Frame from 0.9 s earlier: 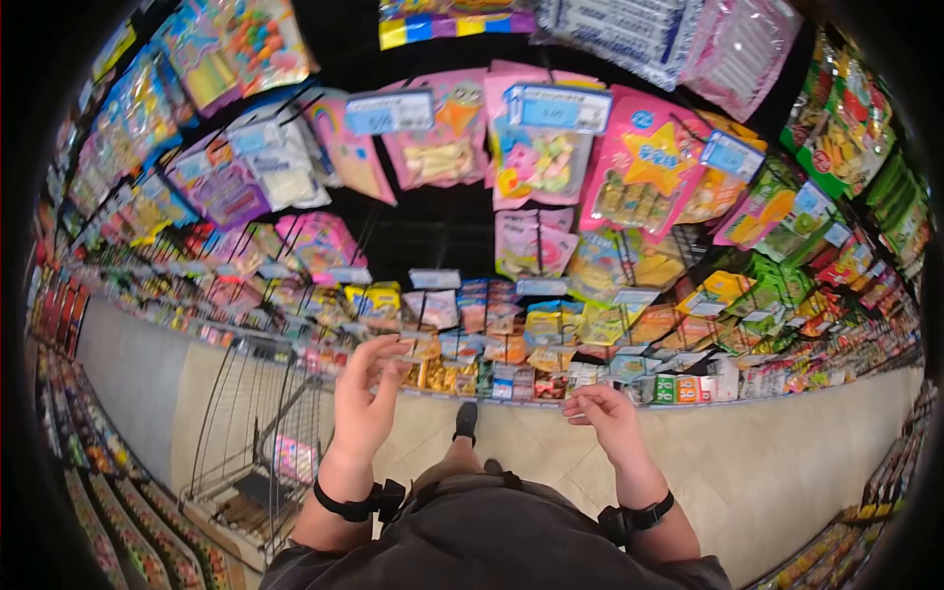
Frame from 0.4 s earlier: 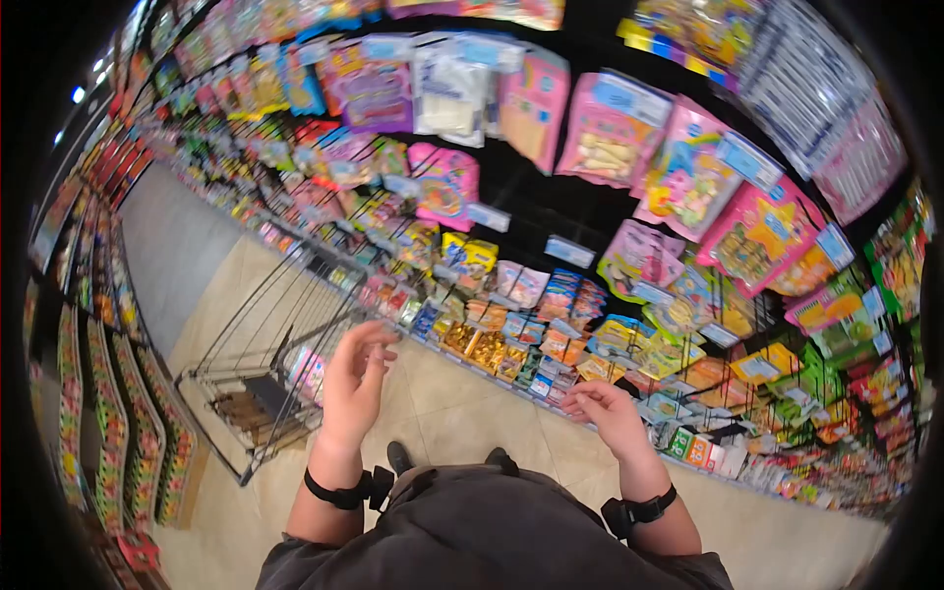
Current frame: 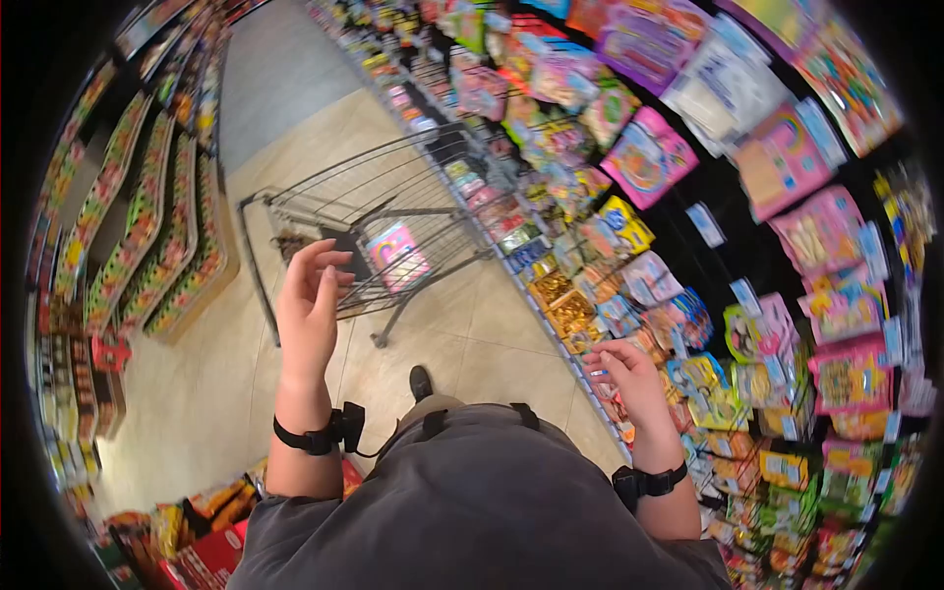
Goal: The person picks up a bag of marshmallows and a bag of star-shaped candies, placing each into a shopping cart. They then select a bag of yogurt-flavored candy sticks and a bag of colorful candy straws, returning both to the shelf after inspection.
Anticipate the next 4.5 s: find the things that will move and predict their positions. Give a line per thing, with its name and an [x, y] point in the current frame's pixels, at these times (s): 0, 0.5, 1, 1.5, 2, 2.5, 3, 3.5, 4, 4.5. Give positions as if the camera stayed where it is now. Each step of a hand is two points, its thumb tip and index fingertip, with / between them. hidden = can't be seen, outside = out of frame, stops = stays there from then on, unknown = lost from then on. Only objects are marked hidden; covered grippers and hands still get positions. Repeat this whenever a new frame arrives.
pink rainbow bag of candy straws: [397, 255] [397, 255] [397, 255] [397, 255] [394, 251] [399, 253] [393, 223] [308, 175] [258, 162] [313, 154]
left hand: [332, 268]/[333, 242] [216, 295]/[213, 278] [246, 268]/[248, 257] [335, 237]/[339, 236] [395, 263]/[390, 269] [394, 263]/[392, 274] [382, 234]/[379, 242] [290, 201]/[290, 197] [222, 213]/[224, 201] [263, 218]/[271, 186]
right hand: [604, 355]/[593, 351] [397, 277]/[393, 277] [358, 241]/[356, 244] [388, 200]/[386, 205] [417, 253]/[424, 254] [408, 257]/[412, 260] [398, 223]/[400, 229] [315, 186]/[315, 186] [257, 199]/[261, 186] [306, 198]/[313, 181]

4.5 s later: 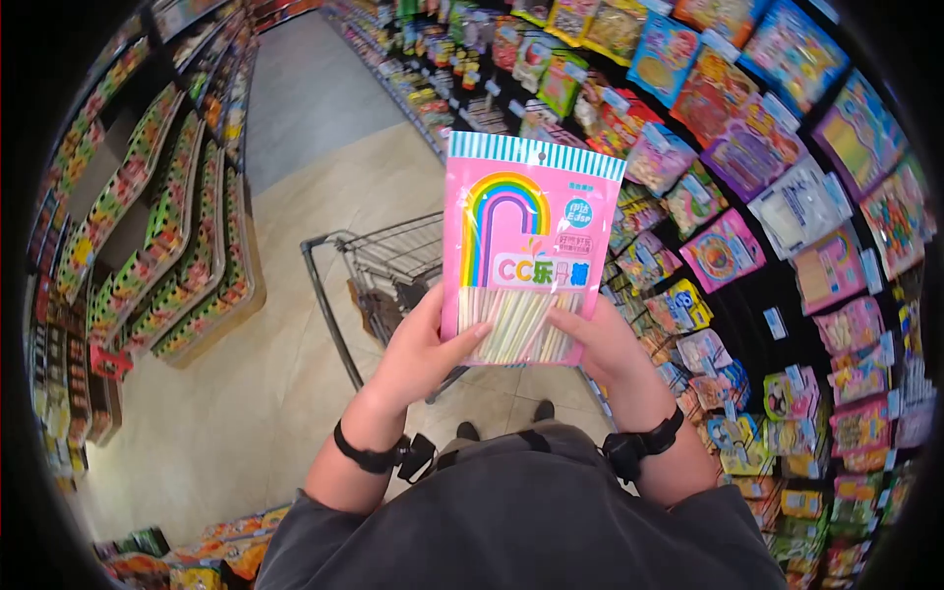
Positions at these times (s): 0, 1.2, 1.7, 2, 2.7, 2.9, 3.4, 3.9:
pink rainbow bag of candy straws: [525, 248] [790, 420] [802, 369] [817, 325] [816, 288] stops
left hand: [489, 327]/[477, 279] [783, 443]/[785, 430] [798, 384]/[794, 376] [812, 334]/[810, 326] [810, 282]/[811, 278] stops
right hand: [551, 314]/[539, 286] [784, 455]/[783, 440] [806, 420]/[805, 408] [821, 377]/[821, 368] [821, 329]/[821, 323] stops

